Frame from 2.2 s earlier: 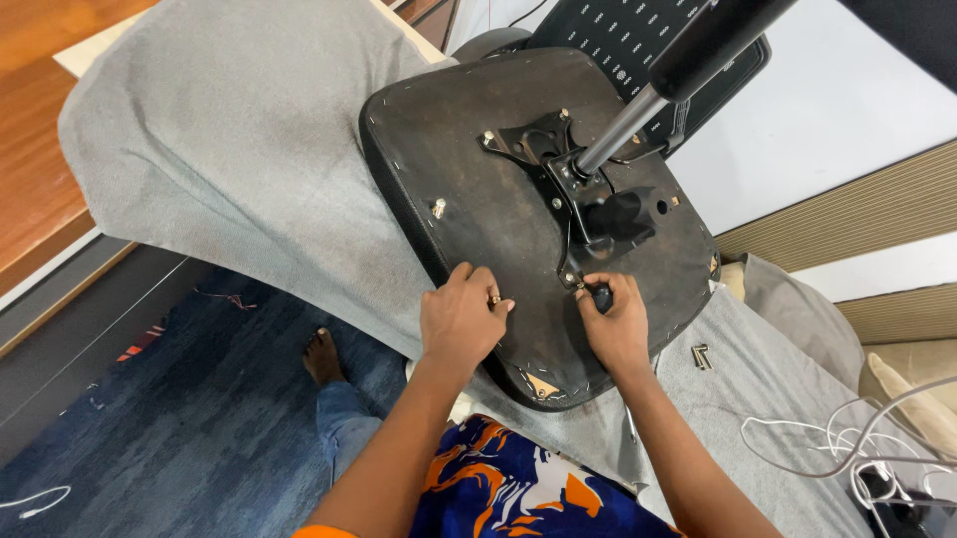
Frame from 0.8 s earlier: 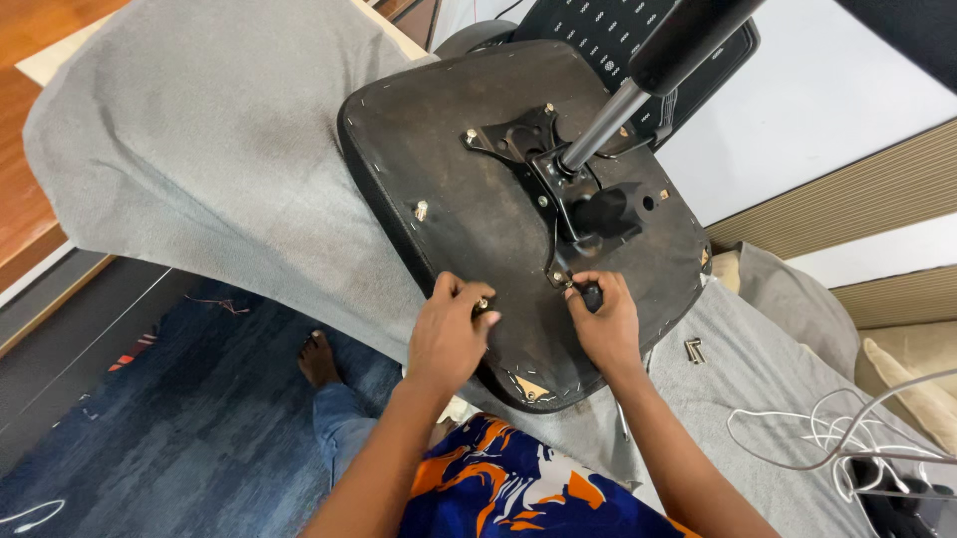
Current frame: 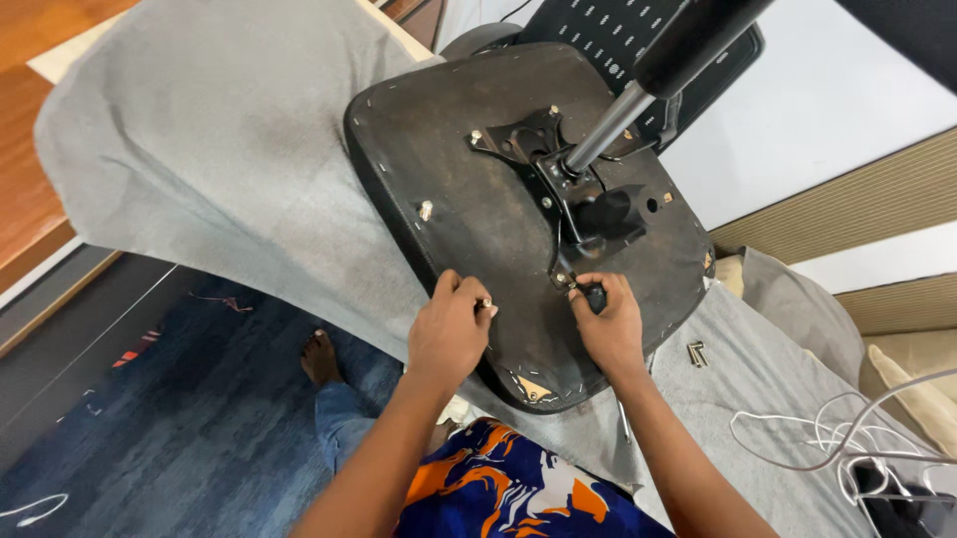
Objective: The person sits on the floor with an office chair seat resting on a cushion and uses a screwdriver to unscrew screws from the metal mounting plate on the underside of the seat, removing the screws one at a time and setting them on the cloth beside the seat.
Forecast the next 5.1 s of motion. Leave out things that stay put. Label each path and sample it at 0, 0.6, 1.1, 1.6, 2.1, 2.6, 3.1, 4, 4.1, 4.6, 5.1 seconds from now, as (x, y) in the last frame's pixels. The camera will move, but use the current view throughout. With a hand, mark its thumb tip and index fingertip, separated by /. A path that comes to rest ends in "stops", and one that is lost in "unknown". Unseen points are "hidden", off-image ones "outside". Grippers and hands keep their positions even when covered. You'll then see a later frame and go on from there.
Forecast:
black-handled screwdriver: (597, 300) (595, 301) (597, 298) (595, 297) (595, 300) (594, 300) (595, 300) (593, 300) (594, 300) (593, 299) (617, 296)

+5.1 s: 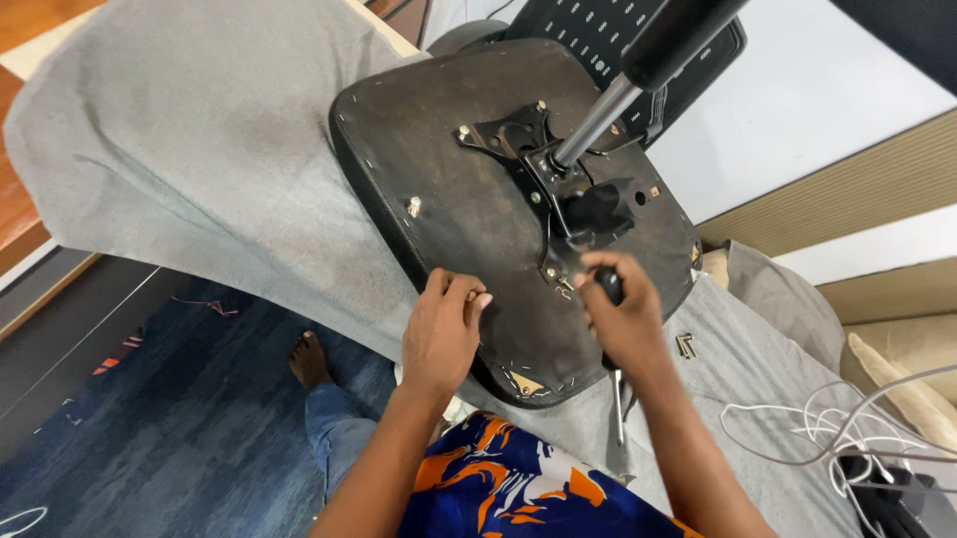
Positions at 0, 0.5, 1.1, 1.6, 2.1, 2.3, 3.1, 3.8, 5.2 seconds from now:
black-handled screwdriver: (610, 290) (616, 267) (571, 265) (546, 239) (543, 246) (541, 244) (539, 260) (552, 250) (529, 275)
left hand: (486, 300)/(479, 295) (491, 297)/(489, 283) (487, 304)/(483, 288) (481, 300)/(483, 289) (488, 328)/(475, 281) (488, 329)/(474, 284) (488, 328)/(450, 276) (509, 307)/(489, 278) (543, 303)/(536, 238)
right hand: (581, 284)/(586, 268) (637, 230)/(663, 229) (589, 236)/(611, 228) (550, 241)/(591, 183) (540, 251)/(576, 199) (529, 257)/(570, 203) (523, 267)/(579, 219) (548, 260)/(594, 209) (539, 290)/(542, 246)

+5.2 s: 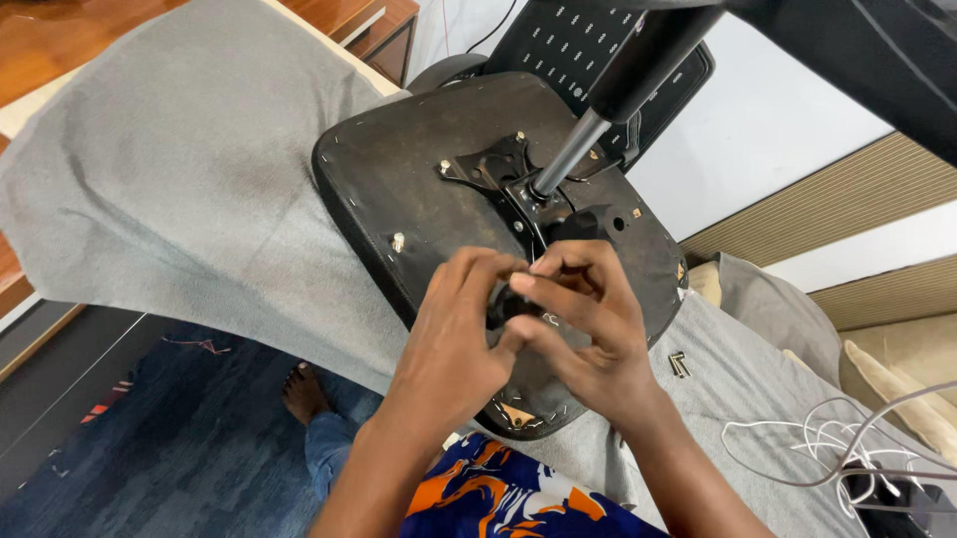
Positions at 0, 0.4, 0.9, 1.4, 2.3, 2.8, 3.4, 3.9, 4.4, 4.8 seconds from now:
black-handled screwdriver: (505, 305) (523, 306) (536, 295) (556, 368) (545, 378) stops
left hand: (522, 331)/(512, 268) (537, 329)/(531, 260) (497, 332)/(489, 300) (466, 346)/(485, 327) (483, 336)/(483, 301) (478, 336)/(473, 312) (469, 336)/(484, 320) (472, 341)/(484, 319) (475, 342)/(493, 318) (475, 339)/(482, 316)
right hand: (515, 320)/(515, 277) (514, 325)/(523, 266) (548, 295)/(566, 244) (552, 304)/(543, 291) (530, 315)/(526, 304) stops

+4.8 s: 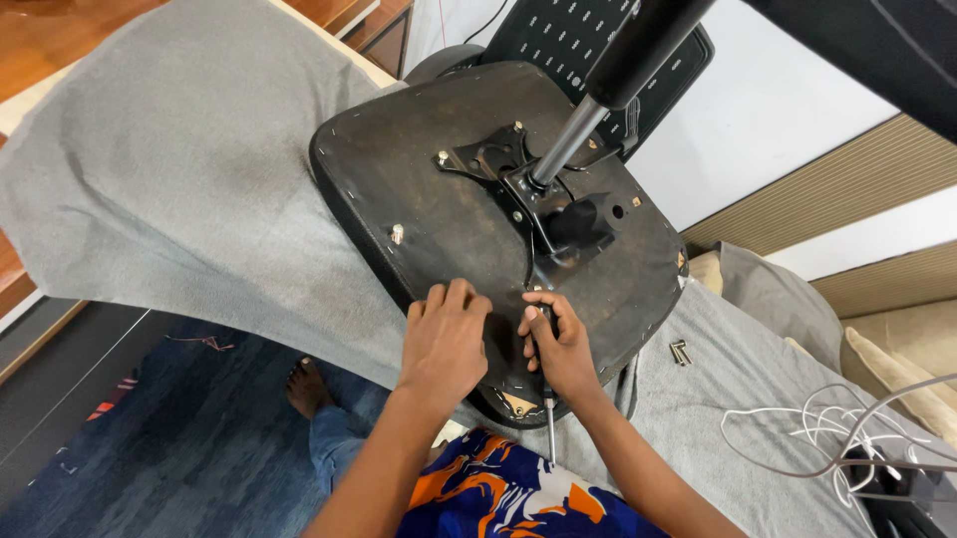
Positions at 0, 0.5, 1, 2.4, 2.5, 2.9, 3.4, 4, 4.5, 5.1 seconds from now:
left hand: (475, 332)/(482, 310) (474, 336)/(473, 309) (476, 339)/(485, 328) (511, 349)/(514, 336) (493, 353)/(498, 327) (476, 350)/(483, 338) (464, 339)/(473, 326) (464, 334)/(470, 317) (476, 342)/(488, 323) (459, 335)/(461, 311)

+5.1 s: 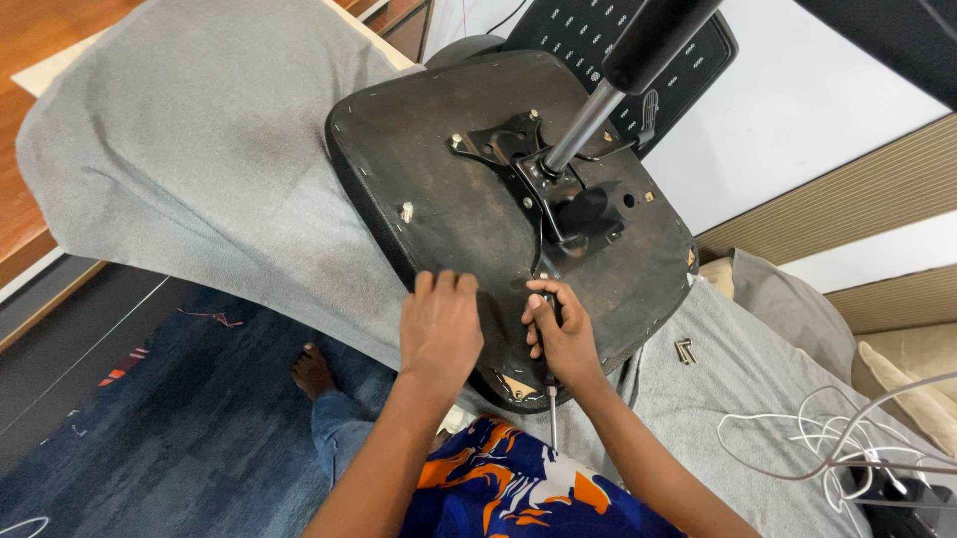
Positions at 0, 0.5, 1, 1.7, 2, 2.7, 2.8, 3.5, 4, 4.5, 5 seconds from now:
black-handled screwdriver: (549, 362) (563, 281) (549, 267) (528, 267) (528, 260) (506, 259) (506, 255) (511, 256) (512, 262) (534, 258) (518, 260)
left hand: (462, 315)/(465, 291) (463, 297)/(472, 283) (481, 319)/(485, 299) (487, 305)/(485, 292) (483, 309)/(483, 295) (480, 315)/(477, 290) (480, 315)/(476, 290) (469, 330)/(456, 286) stops
right hand: (534, 298)/(528, 286) (599, 232)/(603, 218) (574, 229)/(600, 213) (541, 244)/(569, 218) (538, 240)/(556, 207) (518, 250)/(522, 220) (526, 255)/(521, 224) (523, 260)/(523, 216) (514, 266)/(526, 231) (560, 251)/(573, 207) (536, 257)/(545, 219)

